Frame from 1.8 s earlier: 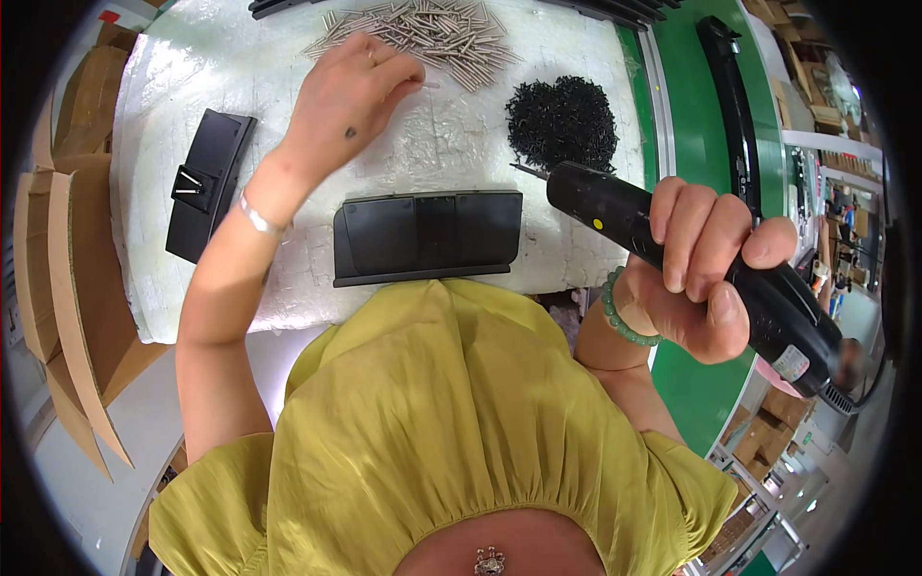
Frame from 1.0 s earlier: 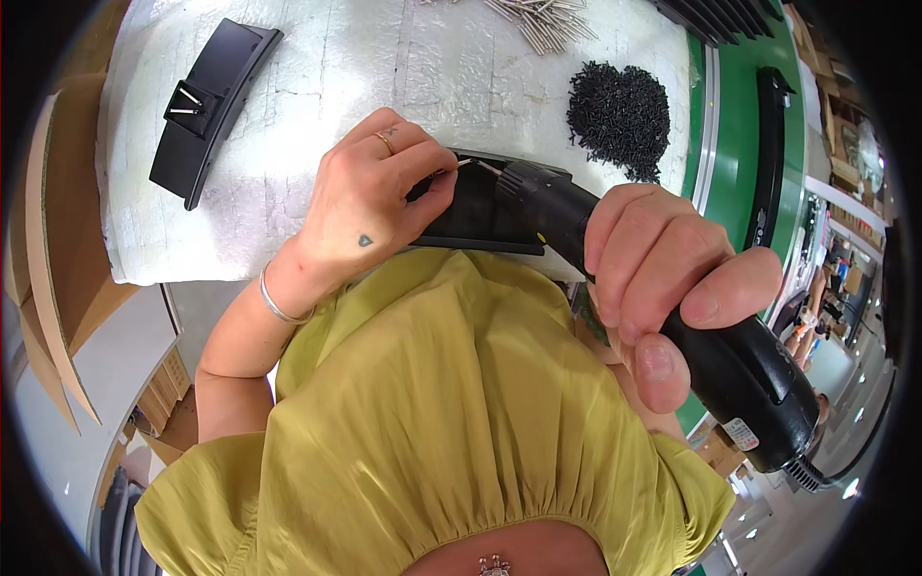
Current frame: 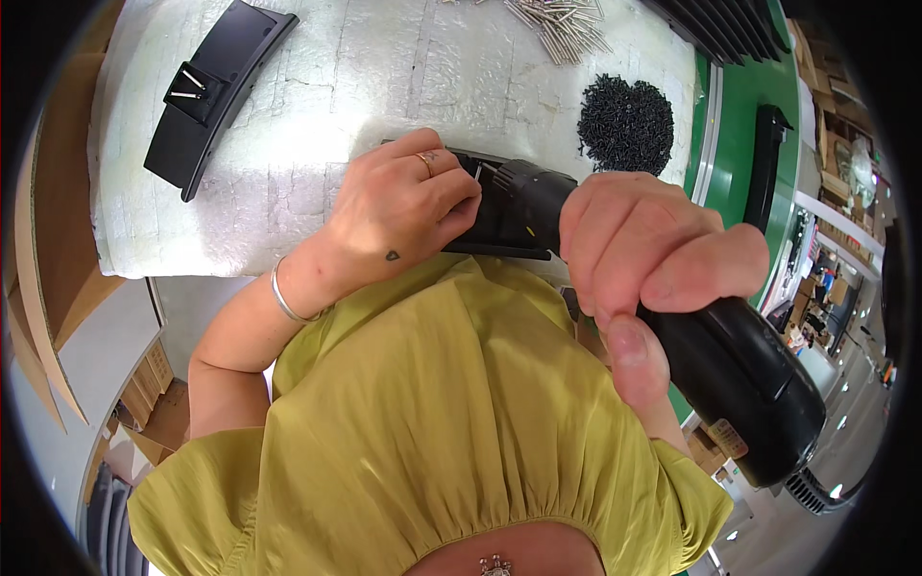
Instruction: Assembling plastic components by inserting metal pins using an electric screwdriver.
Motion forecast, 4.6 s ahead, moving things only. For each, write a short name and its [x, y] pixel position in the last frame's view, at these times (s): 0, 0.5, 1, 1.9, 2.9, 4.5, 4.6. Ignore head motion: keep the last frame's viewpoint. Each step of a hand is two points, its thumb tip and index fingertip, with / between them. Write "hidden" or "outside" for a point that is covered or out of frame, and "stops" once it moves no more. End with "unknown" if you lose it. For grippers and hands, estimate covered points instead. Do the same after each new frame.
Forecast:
black electric screwdriver: [666, 295] [739, 287] [744, 266] [765, 315] [746, 312] [686, 308] [685, 307]
silver metal pin: hidden hidden hidden hidden outside [495, 169] [494, 169]
left hand: [466, 196]/[462, 196] [473, 203]/[465, 195] [510, 205]/[515, 193] [618, 161]/[627, 150] outside [465, 178]/[479, 168] [466, 178]/[480, 168]
right hand: [604, 338]/[674, 296] [692, 304]/[748, 233] [744, 260]/[772, 237] [778, 357]/[821, 335] [754, 358]/[790, 336] [661, 346]/[727, 314] [660, 343]/[725, 310]

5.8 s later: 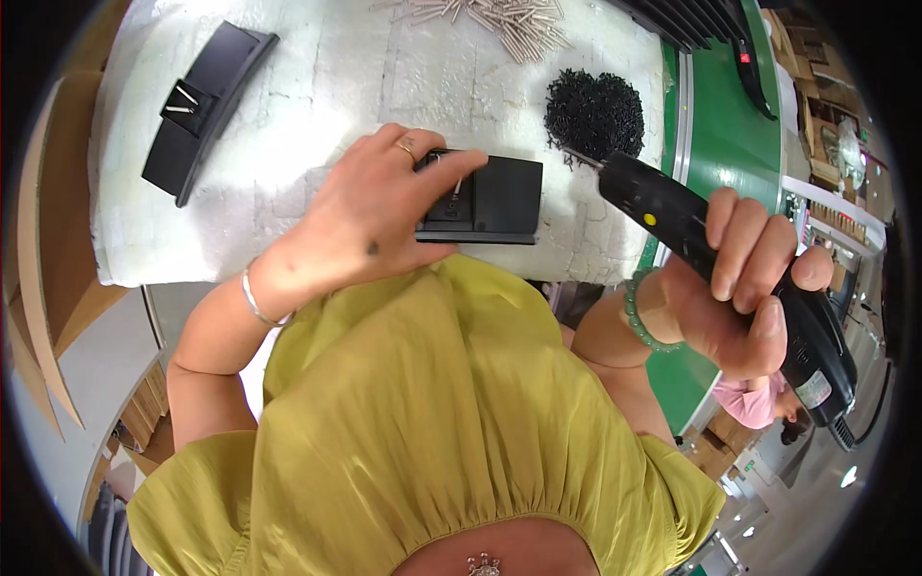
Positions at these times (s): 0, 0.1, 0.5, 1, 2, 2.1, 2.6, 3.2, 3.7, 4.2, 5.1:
black electric screwdriver: [728, 259] [743, 273] [744, 272] [712, 216] [760, 265] [760, 262] [766, 278] [751, 284] [740, 265] [705, 265] [613, 224]
black plastic panel: [454, 197] [429, 167] [373, 174] [432, 234] [445, 206] stops
silver metal pin: hidden hidden hidden hidden hidden hidden hidden hidden hidden [421, 126] [428, 162]
left hand: [441, 215]/[478, 142] [413, 174]/[450, 110] [322, 136]/[371, 151] [420, 259]/[442, 196] [588, 144]/[602, 135] [590, 141]/[604, 132] [591, 148]/[603, 142] [578, 154]/[590, 145] [391, 18]/[390, 16] [421, 126]/[425, 116] [409, 177]/[418, 165]
right hand: [764, 328]/[806, 281] [777, 322]/[818, 283] [764, 297]/[799, 255] [703, 200]/[727, 171] [775, 292]/[812, 260] [777, 293]/[814, 258] [780, 324]/[816, 295] [761, 334]/[805, 303] [753, 301]/[799, 267] [715, 318]/[761, 271] [594, 277]/[661, 212]

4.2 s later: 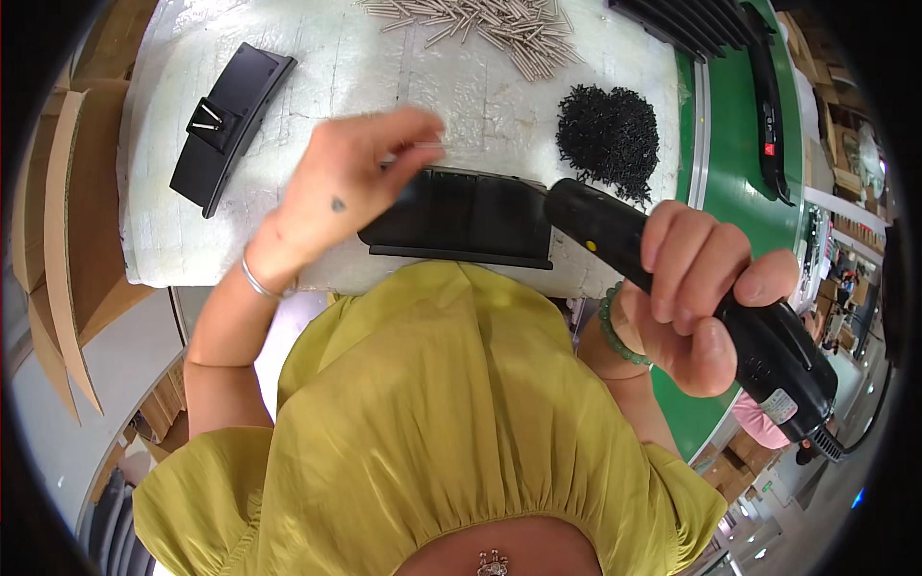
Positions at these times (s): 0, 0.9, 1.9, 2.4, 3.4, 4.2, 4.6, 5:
black electric screwdriver: [696, 288] [589, 250] [717, 229] [724, 228] [757, 296] [737, 279] [718, 290] [649, 283]
silver metal pin: [428, 145] [436, 180] [435, 196] [435, 196] [435, 196] [435, 196] [435, 196] hidden
silver metal pin: hidden hidden hidden hidden hidden [435, 35] [447, 94] [463, 180]
left hand: [428, 146]/[432, 135] [419, 195]/[426, 184] [440, 221]/[434, 203] [466, 198]/[466, 188] [593, 172]/[598, 159] [427, 38]/[423, 33] [432, 103]/[436, 93] [442, 191]/[445, 184]
right hand: [706, 344]/[756, 295] [572, 302]/[636, 238] [712, 238]/[765, 175] [718, 210]/[743, 179] [781, 348]/[827, 313] [754, 321]/[791, 280] [738, 346]/[780, 306] [641, 333]/[697, 280]

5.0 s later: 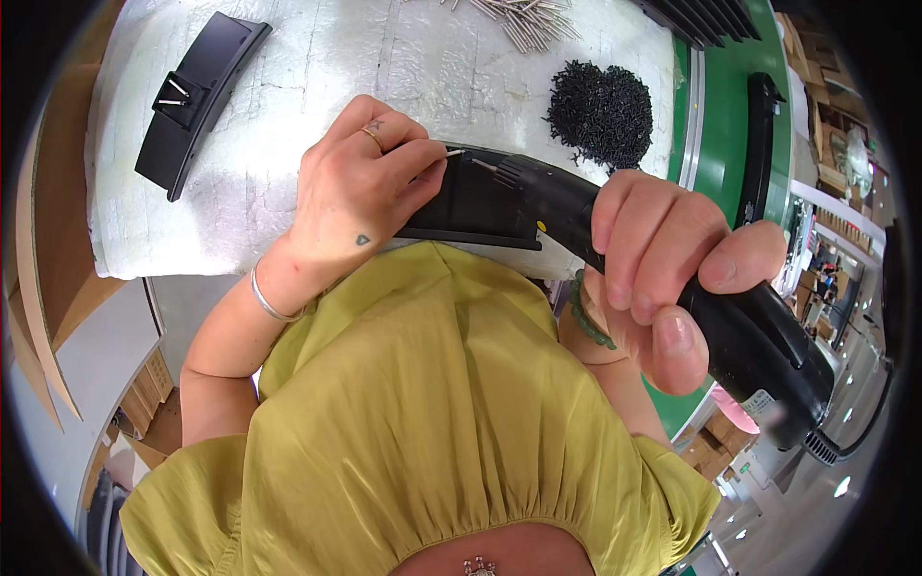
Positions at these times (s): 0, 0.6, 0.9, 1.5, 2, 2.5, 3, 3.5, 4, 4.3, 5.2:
black electric screwdriver: [674, 276] [648, 250] [640, 250] [607, 261] [604, 234] [604, 228] [771, 272] [750, 261] [744, 252] [747, 301] [746, 307]
black plastic panel: [449, 197] [451, 198] [450, 197] [449, 198] [450, 195] [446, 194] [414, 177] [160, 84] [190, 97] stops
black plastic panel: hidden hidden hidden hidden hidden hidden hidden hidden hidden outside [414, 177]
silver metal pin: [452, 153] [446, 154] [445, 154] [447, 154] [451, 154] [455, 157] [414, 144] hidden hidden hidden hidden
left hand: [428, 164]/[433, 156] [429, 162]/[431, 153] [428, 160]/[426, 157] [429, 161]/[425, 159] [436, 165]/[428, 164] [435, 172]/[436, 166] [415, 203]/[417, 107] [198, 98]/[154, 55] [243, 76]/outside unknown
right hand: [660, 329]/[729, 277] [634, 301]/[710, 239] [616, 308]/[693, 243] [565, 339]/[650, 287] [525, 301]/[607, 240] [524, 260]/[595, 201] [804, 318]/[831, 287] [770, 279]/[795, 247] [757, 263]/[778, 230] [751, 307]/[773, 273] [754, 319]/[784, 293]

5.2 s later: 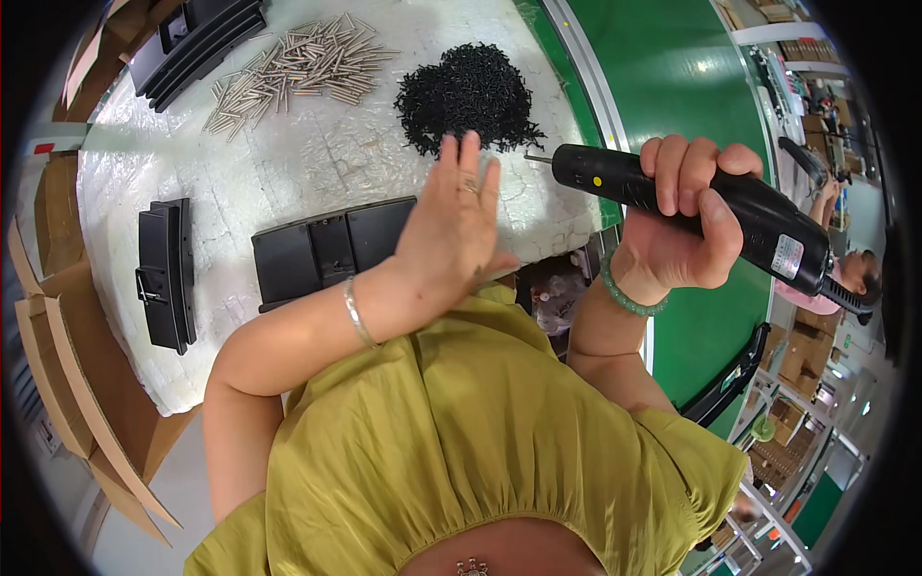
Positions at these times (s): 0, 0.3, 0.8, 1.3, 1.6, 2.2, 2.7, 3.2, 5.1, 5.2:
black electric screwdriver: [691, 199] [691, 194] [688, 194] [698, 208] [685, 245] [656, 254] [630, 255] [610, 211] [287, 261] [287, 258]
silver metal pin: hidden hidden hidden hidden hidden hidden hidden [279, 98] [337, 219] [336, 218]
small bunch of black screws: [468, 137] [497, 172] stops
left hand: [509, 256]/[489, 160] [532, 288]/[528, 201] [372, 296]/[384, 200] [447, 242]/[444, 182] [480, 191]/[473, 172] [445, 201]/[455, 169] [428, 199]/[469, 164] [282, 104]/[277, 96] [337, 236]/[331, 234] [337, 236]/[332, 235]
right hand: [709, 208]/[732, 152] [704, 193]/[726, 141] [685, 184]/[703, 142] [721, 223]/[749, 164] [743, 334]/[789, 261] [733, 363]/[797, 285] [693, 375]/[766, 302] [649, 267]/[705, 170] [280, 279]/[253, 222] [278, 278]/[252, 223]

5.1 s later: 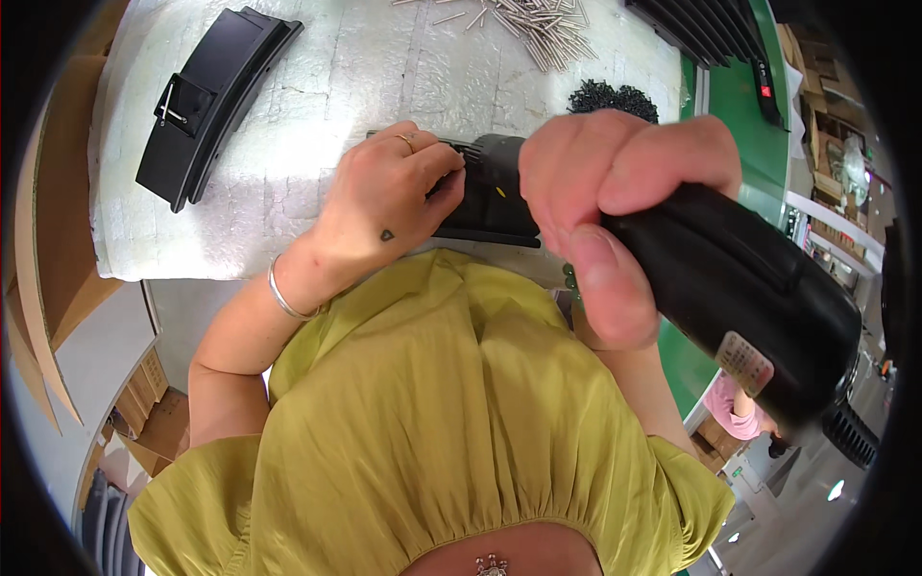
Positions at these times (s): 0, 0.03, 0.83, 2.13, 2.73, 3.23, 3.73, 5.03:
black electric screwdriver: [663, 252] [660, 247] [730, 256] [759, 315] [754, 294] [728, 282] hidden [689, 243]
silver metal pin: hidden hidden hidden hidden [456, 6] [488, 108] [485, 153] hidden
left hand: [453, 176]/[449, 170] [454, 175]/[449, 171] [478, 200]/[501, 149] [604, 175]/[605, 162] [463, 13]/outside [490, 120]/[484, 107] [465, 161]/[469, 153] [468, 170]/[467, 160]
right hand: [566, 232]/[631, 174] [559, 229]/[622, 170] [729, 238]/[750, 213] [774, 363]/[807, 335] [762, 334]/[806, 302] [736, 325]/[785, 277] unknown

